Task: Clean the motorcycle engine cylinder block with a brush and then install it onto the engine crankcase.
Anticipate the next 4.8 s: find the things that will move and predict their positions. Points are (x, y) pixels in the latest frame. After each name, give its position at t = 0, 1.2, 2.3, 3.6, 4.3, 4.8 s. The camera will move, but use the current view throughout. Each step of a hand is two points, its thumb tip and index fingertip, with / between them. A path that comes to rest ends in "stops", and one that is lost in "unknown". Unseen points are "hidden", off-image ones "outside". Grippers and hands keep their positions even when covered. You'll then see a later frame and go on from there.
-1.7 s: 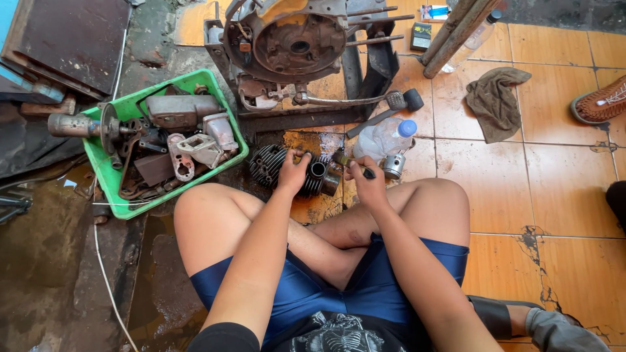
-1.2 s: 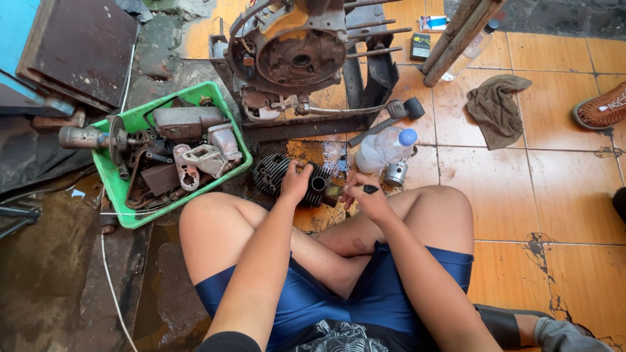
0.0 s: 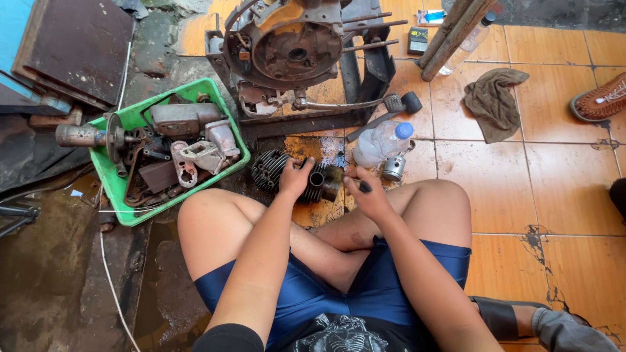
black finned cylinder block: (315, 181) (312, 166) stops
wooden-handled brush: (349, 180) (354, 176) (335, 203) (337, 184) stops
left hand: (314, 158)/(303, 164) (307, 155)/(291, 159) (303, 152)/(288, 159) (303, 153)/(288, 160) (306, 159)/(295, 173) (320, 170)/(297, 170)
right hand: (346, 179)/(345, 180) (349, 174)/(348, 169) (331, 205)/(334, 203) (331, 187)/(331, 185) stops

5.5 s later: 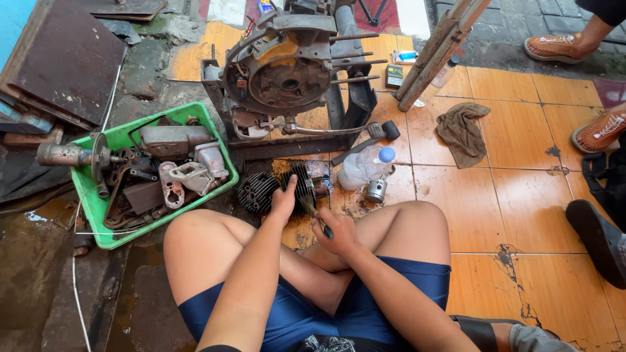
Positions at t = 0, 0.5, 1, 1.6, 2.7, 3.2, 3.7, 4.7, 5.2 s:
wooden-handled brush: (316, 217) (316, 213) (313, 226) (316, 223) (317, 216) (317, 217) (317, 233) (315, 229) (315, 216)
right hand: (313, 221)/(315, 218) (311, 217)/(313, 217) (308, 230)/(312, 229) (309, 228)/(315, 225) (314, 219)/(317, 219) (312, 219)/(315, 216) (311, 234)/(318, 232) (309, 230)/(313, 227) (310, 215)/(311, 217)

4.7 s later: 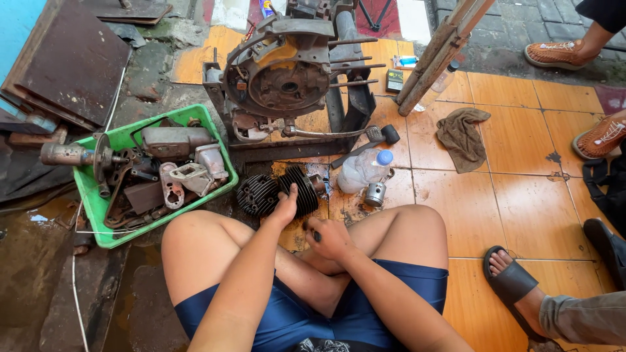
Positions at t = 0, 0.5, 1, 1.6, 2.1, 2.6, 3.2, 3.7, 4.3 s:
wooden-handled brush: (312, 231) (312, 217) (315, 221) (318, 225) (328, 211) (330, 207) (282, 167) (271, 174) (274, 176)
large clear plastic bottle with blue cap: (364, 169) (364, 169) (364, 169) (364, 169) (364, 169) (364, 169) (364, 169) (352, 166) (379, 163)
left hand: (293, 182)/(280, 194) (292, 181)/(281, 193) (293, 181)/(281, 192) (295, 182)/(283, 193) (298, 180)/(279, 188) (306, 197)/(303, 170) (297, 180)/(296, 179) (287, 186)/(286, 190) (293, 189)/(290, 193)
right hand: (306, 232)/(310, 229) (307, 217)/(308, 219) (308, 223)/(312, 222) (310, 223)/(313, 223) (328, 207)/(325, 209) (331, 205)/(328, 205) (356, 185)/(398, 173) (351, 178)/(358, 155) (356, 162)/(347, 153)

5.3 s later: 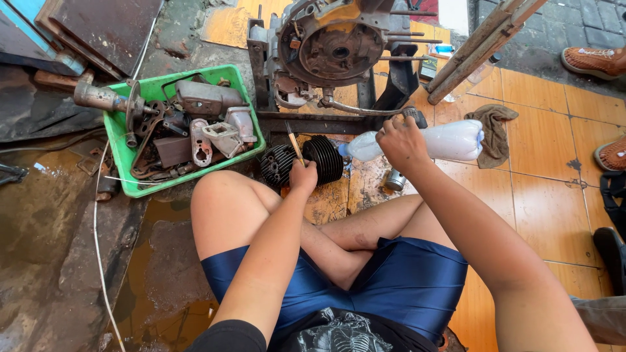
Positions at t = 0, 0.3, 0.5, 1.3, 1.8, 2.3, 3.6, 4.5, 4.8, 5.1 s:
black finned cylinder block: (324, 159) (324, 159) (323, 159) (322, 158) (322, 156) (319, 146) (314, 151) stops
wooden-handled brush: (294, 145) (296, 144) (295, 144) (295, 144) (300, 139) (338, 144) (335, 164) (334, 168) (329, 171) (338, 171)
large clear plastic bottle with blue cap: (415, 143) (421, 147) (409, 151) (402, 154) (385, 146) (381, 134) stops
left hand: (313, 163)/(309, 165) (314, 164)/(309, 165) (314, 164)/(309, 165) (313, 164)/(308, 164) (308, 161)/(307, 160) (328, 154)/(328, 152) (314, 145)/(295, 153) (309, 142)/(295, 158) stops
right hand: (388, 144)/(383, 135) (397, 154)/(392, 137) (387, 160)/(381, 142) (381, 165)/(379, 144) (371, 154)/(396, 144) (363, 164)/(396, 158) (335, 166)/(332, 164) (333, 173)/(333, 174) (325, 173)/(328, 173) (336, 170)/(333, 169)

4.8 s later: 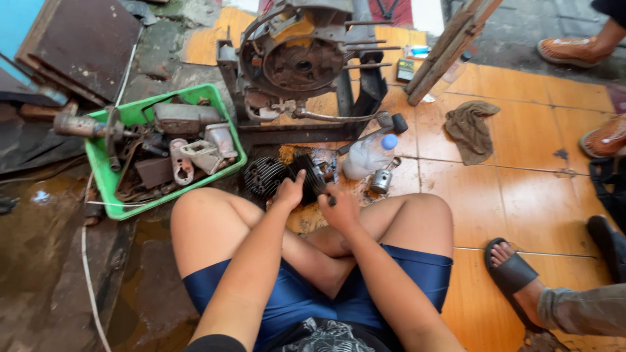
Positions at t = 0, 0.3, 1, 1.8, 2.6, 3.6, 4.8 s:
wooden-handled brush: (325, 193) (333, 192) (343, 186) (339, 183) stops
left hand: (303, 168)/(290, 182) (302, 167)/(290, 180) (311, 167)/(290, 180) (323, 181)/(293, 188) stops
right hand: (321, 195)/(324, 194) (331, 191)/(328, 191) (348, 184)/(343, 182) (335, 180)/(334, 180) (333, 180)/(329, 178) (331, 185)/(331, 185) (332, 183)/(332, 188)

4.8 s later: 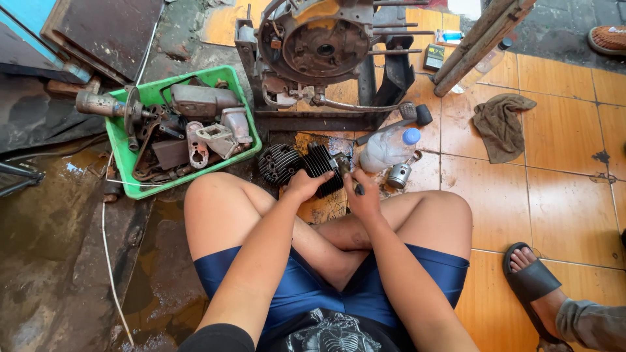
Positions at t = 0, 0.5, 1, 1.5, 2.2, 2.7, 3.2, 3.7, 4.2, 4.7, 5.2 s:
wooden-handled brush: (351, 177) (364, 175) (366, 172) (357, 167) (359, 171) (342, 180) (346, 185) (335, 184) (335, 185) (339, 185) (343, 192)
left hand: (335, 169)/(305, 173) (334, 167)/(303, 171) (336, 170)/(303, 173) (341, 185)/(309, 176) (337, 182)/(306, 175) (340, 183)/(311, 180) (319, 159)/(304, 169) stops
right hand: (347, 174)/(347, 179) (364, 168)/(362, 173) (366, 164)/(364, 167) (354, 168)/(351, 164) (355, 172)/(352, 167) (341, 181)/(338, 179) (342, 184)/(340, 183) (334, 186)/(332, 182) (335, 185)/(330, 182) (337, 186)/(333, 181) (335, 190)/(338, 188)

